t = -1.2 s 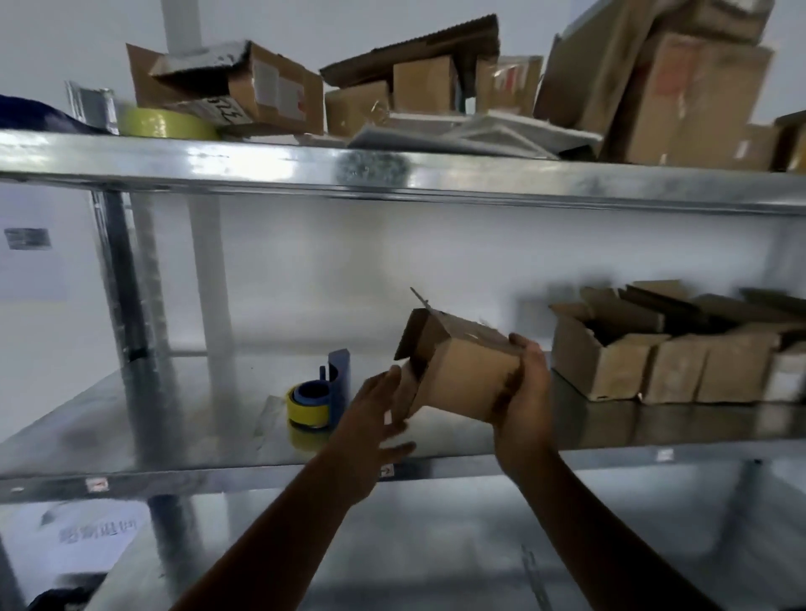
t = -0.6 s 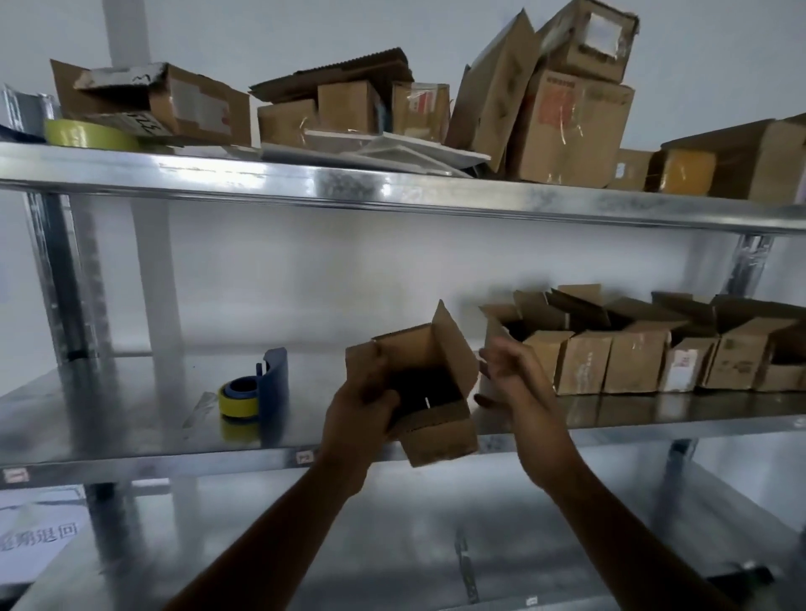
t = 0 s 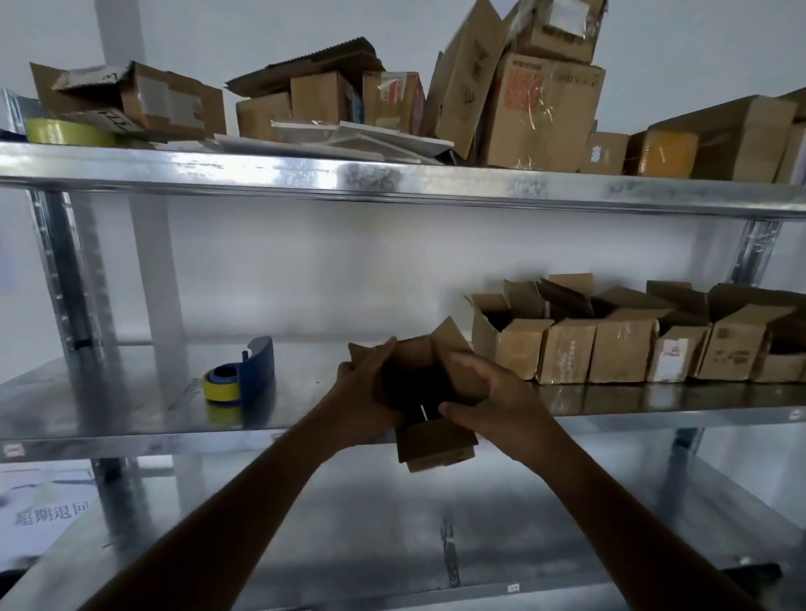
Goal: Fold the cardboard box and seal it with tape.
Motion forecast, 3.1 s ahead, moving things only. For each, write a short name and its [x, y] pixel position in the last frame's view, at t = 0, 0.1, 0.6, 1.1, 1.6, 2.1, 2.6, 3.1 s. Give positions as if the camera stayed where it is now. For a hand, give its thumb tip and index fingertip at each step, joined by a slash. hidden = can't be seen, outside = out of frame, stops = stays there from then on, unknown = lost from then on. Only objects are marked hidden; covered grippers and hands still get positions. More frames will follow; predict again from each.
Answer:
small open cardboard box: [423, 397] [429, 393] [433, 358] [429, 359] [435, 361] [438, 352] [458, 342] [469, 343]
left hand: [413, 398]/[391, 350] [410, 406]/[393, 335] [417, 356]/[401, 297] [419, 333]/[412, 326] [426, 323]/[418, 321] [431, 340]/[417, 326] [445, 331]/[438, 332] [460, 322]/[451, 329]
right hand: [440, 406]/[448, 351] [445, 401]/[453, 348] [444, 358]/[451, 323] [439, 339]/[452, 317] [444, 346]/[460, 336] [458, 332]/[468, 318] [480, 325]/[493, 325] [488, 329]/[506, 303]

